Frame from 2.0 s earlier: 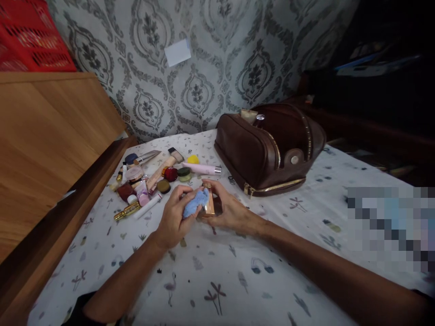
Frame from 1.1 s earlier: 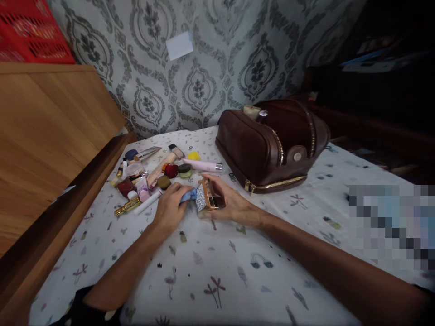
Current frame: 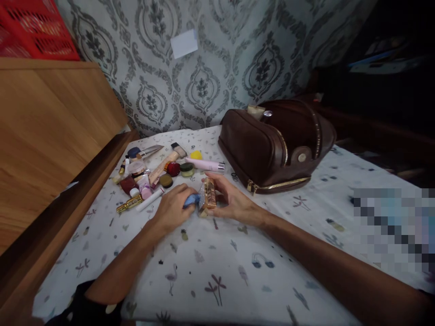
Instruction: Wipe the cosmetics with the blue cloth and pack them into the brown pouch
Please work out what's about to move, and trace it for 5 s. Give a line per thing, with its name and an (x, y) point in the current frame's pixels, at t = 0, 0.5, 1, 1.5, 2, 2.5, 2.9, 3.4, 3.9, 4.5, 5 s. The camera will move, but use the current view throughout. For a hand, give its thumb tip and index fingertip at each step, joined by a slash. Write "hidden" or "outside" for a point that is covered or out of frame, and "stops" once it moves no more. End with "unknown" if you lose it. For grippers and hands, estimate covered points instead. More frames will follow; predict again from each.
blue cloth: (192, 200) (193, 201) (190, 199) (191, 212) (191, 211) (181, 188) (189, 198) (194, 201) (193, 201) (185, 196) (185, 193)
glittery gold square compact: (208, 197) (208, 195) (208, 196) (209, 195) (208, 192) (207, 197) (210, 207) (211, 210) (209, 209) (211, 198) (206, 203)
left hand: (190, 202)/(197, 197) (193, 204)/(202, 199) (191, 202)/(198, 198) (189, 214)/(198, 215) (190, 215)/(198, 215) (186, 186)/(188, 178) (195, 197)/(199, 192) (201, 200)/(204, 196) (201, 198)/(203, 196) (191, 194)/(195, 189) (190, 189)/(192, 184)
right hand: (206, 213)/(204, 175) (206, 213)/(203, 174) (206, 213)/(203, 175) (207, 212)/(203, 174) (209, 205)/(204, 174) (215, 200)/(205, 174) (208, 209)/(200, 184) (199, 226)/(200, 185) (201, 219)/(200, 184) (204, 209)/(205, 173) (203, 219)/(200, 175)

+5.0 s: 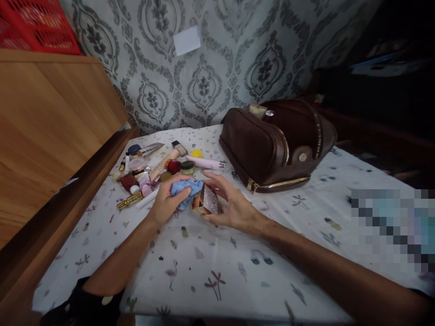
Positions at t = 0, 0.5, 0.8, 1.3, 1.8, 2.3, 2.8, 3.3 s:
blue cloth: (186, 190) (194, 188) (200, 194) (205, 201) (196, 191) (200, 196) (193, 197) (188, 195)
glittery gold square compact: (207, 200) (213, 193) (213, 193) (221, 184) (220, 193) (224, 184) (218, 188) (213, 178)
left hand: (191, 187)/(193, 181) (195, 192)/(203, 182) (200, 198)/(211, 189) (204, 205)/(218, 199) (196, 193)/(203, 184) (207, 197)/(206, 186) (206, 193)/(203, 187) (195, 188)/(189, 180)
right hand: (204, 216)/(202, 173) (207, 196)/(208, 175) (213, 184)/(212, 175) (225, 170)/(219, 173) (223, 171)/(208, 177) (230, 168)/(215, 172) (224, 170)/(208, 175) (216, 184)/(213, 180)

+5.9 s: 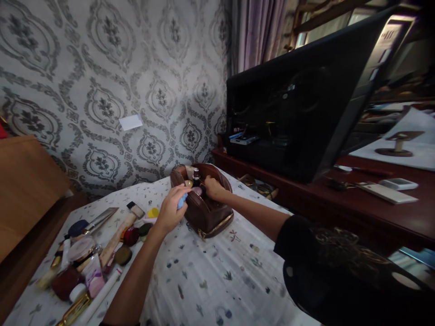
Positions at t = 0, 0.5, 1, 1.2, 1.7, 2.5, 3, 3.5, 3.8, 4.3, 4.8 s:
blue cloth: (182, 200) (182, 201) (185, 199) (184, 202) (173, 245) (161, 259) (161, 261) (161, 260) (160, 262) (151, 244) (133, 216)
long pink tube with silver cap: (151, 221) (151, 221) (151, 221) (151, 221) (151, 221) (162, 223) (161, 227) (162, 228) (161, 229) stops
left hand: (182, 203)/(192, 192) (182, 203)/(192, 191) (184, 202)/(194, 189) (183, 206)/(193, 191) (171, 248)/(182, 238) (158, 263)/(170, 251) (159, 259)/(170, 249) (160, 261)/(169, 250) (159, 261)/(169, 250) (150, 245)/(158, 231) (134, 219)/(136, 212)

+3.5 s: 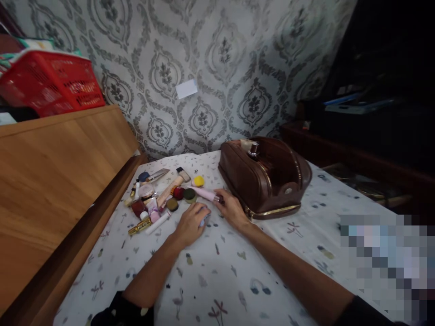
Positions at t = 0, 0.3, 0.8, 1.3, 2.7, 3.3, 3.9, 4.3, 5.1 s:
blue cloth: (203, 220) (202, 221) (196, 204) (182, 178) (178, 188) (197, 180) (199, 179) (194, 187) (198, 209)
small jar with yellow lid: (198, 181) (198, 181) (198, 181) (198, 181) (198, 181) (198, 181) (200, 180) (200, 178) (206, 207)
left hand: (202, 221)/(211, 215) (201, 220)/(211, 215) (195, 205)/(203, 196) (182, 181)/(184, 176) (178, 189)/(179, 187) (200, 185)/(202, 178) (200, 183)/(200, 177) (200, 183)/(197, 178) (201, 211)/(200, 201)
right hand: (215, 201)/(212, 192) (213, 199)/(211, 192) (214, 199)/(211, 193) (216, 202)/(209, 197) (216, 203)/(209, 197) (214, 202)/(208, 197) (214, 202)/(209, 197) (217, 196)/(213, 193) (207, 215)/(201, 198)

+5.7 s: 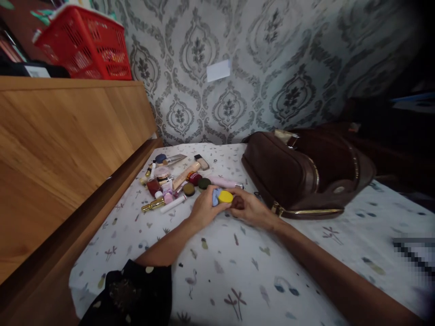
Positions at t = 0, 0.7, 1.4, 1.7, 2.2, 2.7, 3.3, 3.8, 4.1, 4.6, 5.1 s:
blue cloth: (215, 197) (218, 197) (218, 198) (218, 199) (214, 200) (220, 201) (214, 203) (217, 201) (218, 203) (217, 201) (217, 219)
left hand: (230, 203)/(221, 190) (226, 201)/(223, 194) (232, 209)/(226, 190) (229, 209)/(225, 190) (222, 199)/(217, 195) (230, 210)/(224, 197) (221, 199)/(218, 198) (230, 210)/(225, 197) (230, 207)/(227, 196) (230, 203)/(224, 190) (226, 193)/(228, 202)
right hand: (227, 210)/(221, 194) (224, 208)/(227, 195) (225, 206)/(227, 197) (227, 200)/(225, 197) (227, 201)/(230, 195) (226, 196)/(229, 198) (226, 197)/(233, 196) (227, 196)/(225, 196) (228, 195)/(227, 196) (231, 191)/(227, 191) (226, 200)/(224, 188)

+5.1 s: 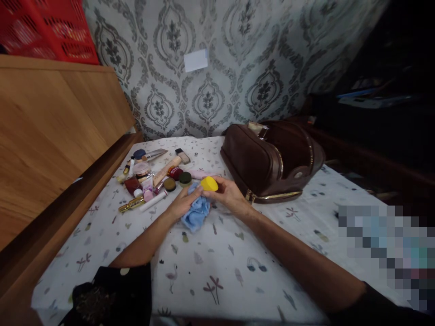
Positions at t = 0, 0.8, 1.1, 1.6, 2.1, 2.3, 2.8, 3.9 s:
blue cloth: (196, 211) (198, 202) (199, 202) (199, 203) (197, 203) (198, 203) (203, 205) (299, 177)
small jar with yellow lid: (209, 186) (207, 192) (208, 193) (206, 192) (202, 194) (205, 192) (206, 184) (324, 125)
left hand: (204, 186)/(207, 193) (208, 195)/(204, 189) (205, 192)/(206, 187) (206, 193)/(208, 185) (206, 190)/(202, 193) (207, 194)/(207, 186) (201, 185)/(200, 177) (279, 175)/(300, 164)
right hand: (203, 192)/(202, 181) (205, 201)/(203, 193) (203, 199)/(208, 201) (203, 202)/(203, 194) (201, 205)/(203, 194) (202, 203)/(203, 193) (202, 193)/(202, 183) (318, 130)/(320, 114)

